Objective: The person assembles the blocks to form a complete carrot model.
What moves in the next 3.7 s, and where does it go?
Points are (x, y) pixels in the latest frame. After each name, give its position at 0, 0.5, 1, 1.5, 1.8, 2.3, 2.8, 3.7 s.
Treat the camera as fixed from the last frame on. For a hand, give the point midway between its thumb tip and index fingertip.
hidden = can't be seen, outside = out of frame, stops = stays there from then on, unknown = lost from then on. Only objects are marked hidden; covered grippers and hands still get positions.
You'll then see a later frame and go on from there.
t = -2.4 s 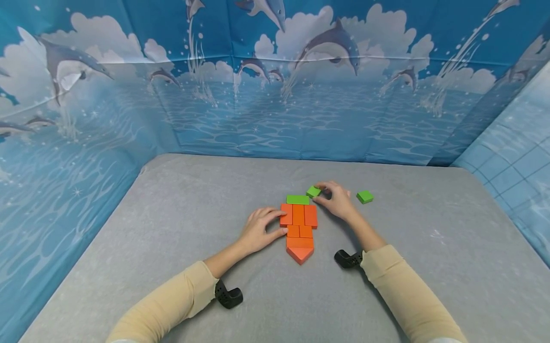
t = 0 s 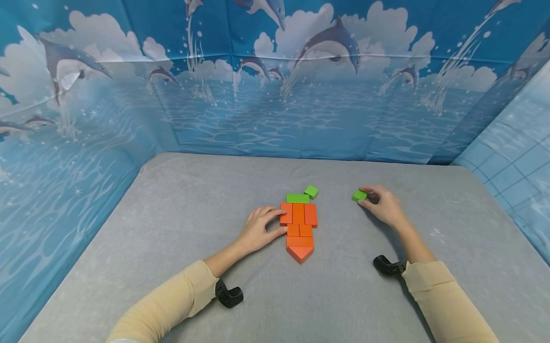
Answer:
small green square block: (359, 196) (359, 196) (333, 183) (299, 181) (291, 185) (286, 187) (286, 188) hidden
right hand: (369, 195) (370, 196) (342, 183) (310, 181) (301, 184) stops

